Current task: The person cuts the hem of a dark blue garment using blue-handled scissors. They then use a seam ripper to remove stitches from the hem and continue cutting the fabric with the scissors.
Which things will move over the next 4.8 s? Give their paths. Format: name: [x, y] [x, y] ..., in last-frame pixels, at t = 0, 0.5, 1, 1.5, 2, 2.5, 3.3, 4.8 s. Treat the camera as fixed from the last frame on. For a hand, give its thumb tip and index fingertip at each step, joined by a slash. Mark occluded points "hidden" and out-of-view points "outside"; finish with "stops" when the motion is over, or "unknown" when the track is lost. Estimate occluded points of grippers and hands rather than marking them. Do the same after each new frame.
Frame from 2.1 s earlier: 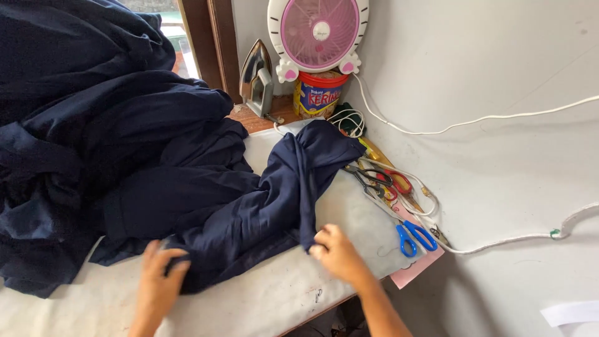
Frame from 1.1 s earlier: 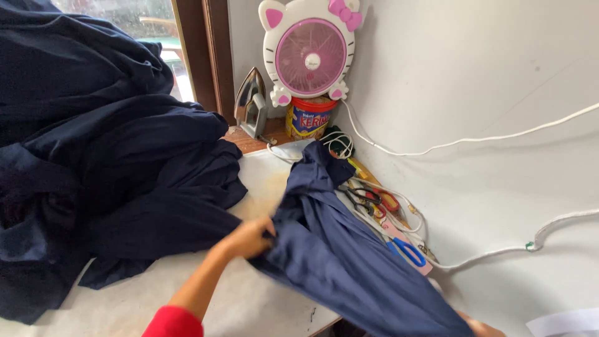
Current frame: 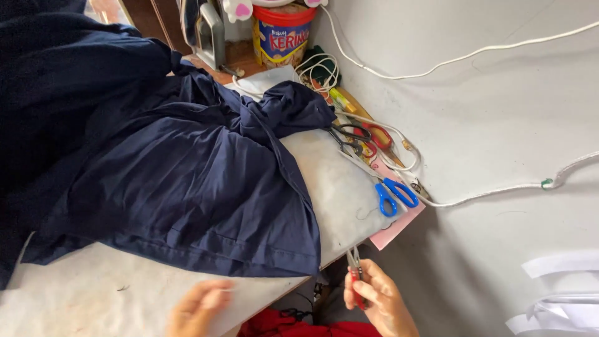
small red-handled thread snips: [357, 276] [329, 272] [318, 274] [320, 275] [322, 276] [315, 273] stops
left hand: [214, 291]/[225, 285] [294, 283]/[302, 272] [271, 246]/[268, 265] [282, 250]/[289, 242] [281, 246]/[273, 262] [282, 250]/[278, 270] [276, 245]/[269, 257] [274, 244]/[259, 260]
right hand: [354, 281]/[348, 271] [313, 264]/[311, 263] [298, 266]/[312, 270] [310, 281]/[302, 289] [312, 274]/[316, 266] [305, 273]/[311, 268] [295, 268]/[307, 266] [301, 271]/[308, 279]

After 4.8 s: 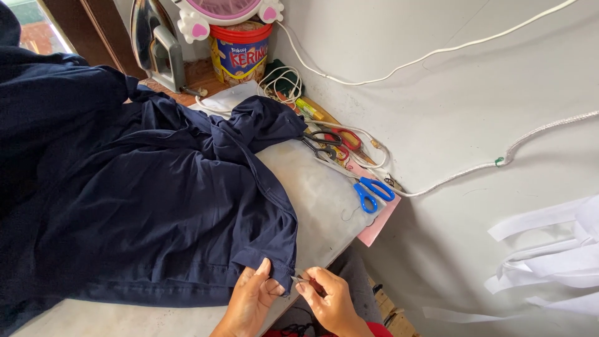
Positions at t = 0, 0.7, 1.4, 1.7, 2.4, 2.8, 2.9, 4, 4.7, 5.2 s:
small red-handled thread snips: [311, 283] [312, 287] [312, 287] [313, 286] [315, 287] [316, 287] [316, 287] [322, 320] [313, 284] [305, 297]
left hand: [267, 261]/[255, 280] [269, 262]/[272, 260] [270, 261]/[254, 283] [272, 261]/[253, 289] [277, 264]/[273, 287] [276, 264]/[260, 293] [276, 265]/[260, 294] [271, 261]/[254, 285] [275, 263]/[258, 289] [280, 268]/[258, 295]
right hand: [300, 283]/[307, 290] [302, 286]/[305, 282] [302, 286]/[306, 282] [302, 287]/[304, 283] [306, 286]/[310, 282] [306, 286]/[308, 282] [306, 286]/[308, 283] [306, 318]/[303, 320] [304, 283]/[307, 290] [294, 295]/[292, 290]

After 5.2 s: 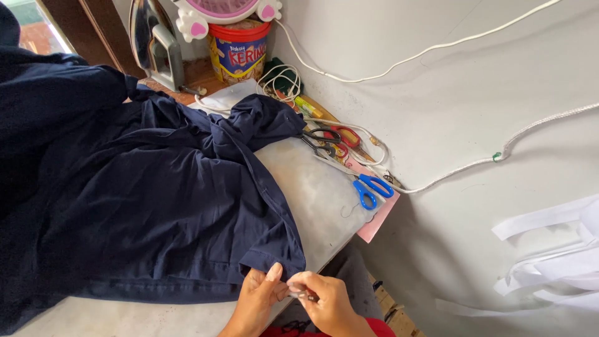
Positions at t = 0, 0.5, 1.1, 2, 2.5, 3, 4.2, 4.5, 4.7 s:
dark navy garment: [176, 204] [178, 204] [178, 203] [173, 204] [169, 206] [148, 185] [141, 183] [140, 183] [129, 182]
small red-handled thread snips: [305, 294] [333, 297] [312, 290] [315, 283] [321, 270] [304, 199] [261, 205] [253, 195] [239, 176]
left hand: [280, 265]/[258, 292] [276, 261]/[257, 283] [276, 260]/[256, 284] [289, 267]/[271, 275] [283, 259]/[271, 274] [213, 182]/[194, 174] [223, 189]/[223, 184] [228, 193]/[215, 183] [199, 183]/[196, 188]
right hand: [294, 292]/[292, 287] [310, 304]/[316, 303] [303, 289]/[306, 286] [304, 277]/[300, 279] [300, 270]/[307, 264] [294, 201]/[288, 185] [245, 201]/[238, 182] [238, 192]/[236, 180] [220, 170]/[221, 172]

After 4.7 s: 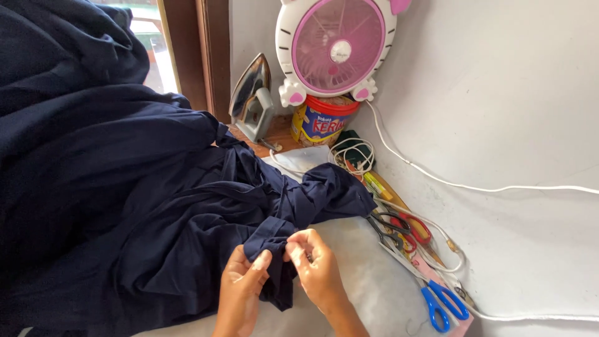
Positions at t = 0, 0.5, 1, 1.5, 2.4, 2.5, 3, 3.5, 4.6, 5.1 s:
dark navy garment: [201, 236] [202, 236] [223, 233] [228, 215] [211, 230] [210, 230] [213, 232] [211, 234] [216, 232] [216, 233]
small red-handled thread snips: [308, 256] [309, 272] [312, 267] [315, 263] [323, 275] [327, 282] [320, 290] [335, 267] [347, 261] [337, 260]
left hand: [266, 254]/[261, 257] [265, 252]/[258, 259] [277, 256]/[273, 258] unknown
right hand: [291, 245]/[290, 246] [291, 261]/[290, 267] [288, 265]/[289, 257] [298, 249]/[289, 253] [308, 266]/[308, 277] [308, 273]/[308, 279] [290, 289]/[307, 268] [313, 268]/[314, 269] [327, 258]/[330, 263] [319, 262]/[319, 244]

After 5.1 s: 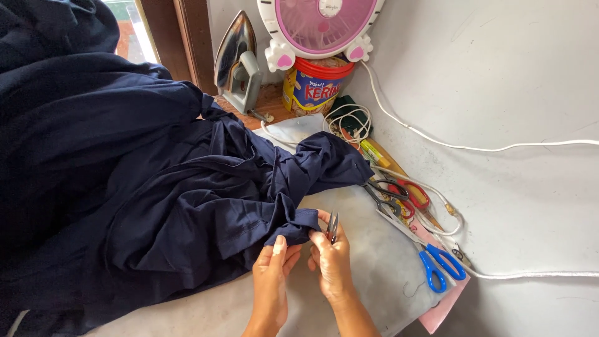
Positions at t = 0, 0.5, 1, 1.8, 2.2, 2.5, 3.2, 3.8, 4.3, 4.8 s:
dark navy garment: [206, 209] [207, 211] [205, 209] [206, 211] [204, 210] [203, 210] [198, 194] [200, 213] stops
small red-handled thread snips: [331, 230] [329, 236] [337, 230] [322, 236] [319, 235] [320, 235] [339, 203] [330, 233] [341, 245] [316, 253]
left hand: [281, 239]/[294, 247] [278, 238]/[290, 248] [273, 237]/[285, 250] [274, 237]/[285, 238] [273, 237]/[283, 241] [272, 237]/[283, 242] [272, 228]/[279, 239] [268, 239]/[280, 244] [266, 238]/[277, 244] [274, 239]/[284, 253]
right hand: [313, 232]/[313, 215] [314, 228]/[308, 230] [319, 232]/[317, 229] [307, 239]/[308, 214] [303, 238]/[304, 224] [303, 239]/[305, 228] [319, 223]/[321, 219] [313, 233]/[311, 230] [322, 234]/[329, 221] [298, 240]/[295, 239]

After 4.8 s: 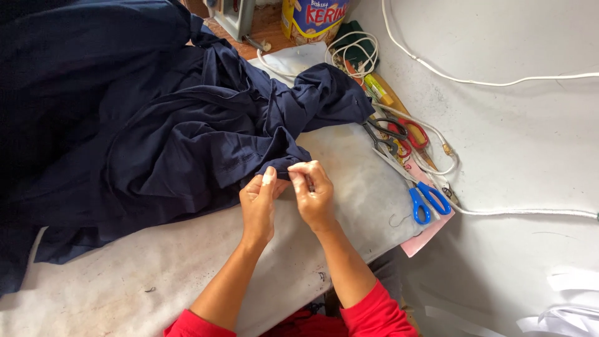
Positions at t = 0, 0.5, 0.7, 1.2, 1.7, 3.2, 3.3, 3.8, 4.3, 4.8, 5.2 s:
small red-handled thread snips: [310, 183] [333, 173] [313, 173] [304, 167] [292, 177] [313, 194] [311, 192] [303, 185] [313, 179] [322, 173] [305, 180]
left hand: [271, 170]/[279, 182] [276, 165]/[272, 163] [283, 169]/[278, 163] [258, 163]/[258, 161] [263, 166]/[260, 156] [271, 170]/[273, 170] [273, 170]/[272, 175] [280, 165]/[273, 179] [260, 161]/[267, 165] [228, 149]/[225, 142] [251, 159]/[248, 155]
right hand: [293, 170]/[290, 169] [316, 169]/[310, 179] [296, 163]/[303, 154] [299, 167]/[302, 162] [284, 177]/[289, 171] [289, 192]/[299, 203] [284, 186]/[292, 182] [293, 181]/[292, 172] [326, 171]/[324, 166] [306, 167]/[314, 149] [289, 172]/[286, 175]

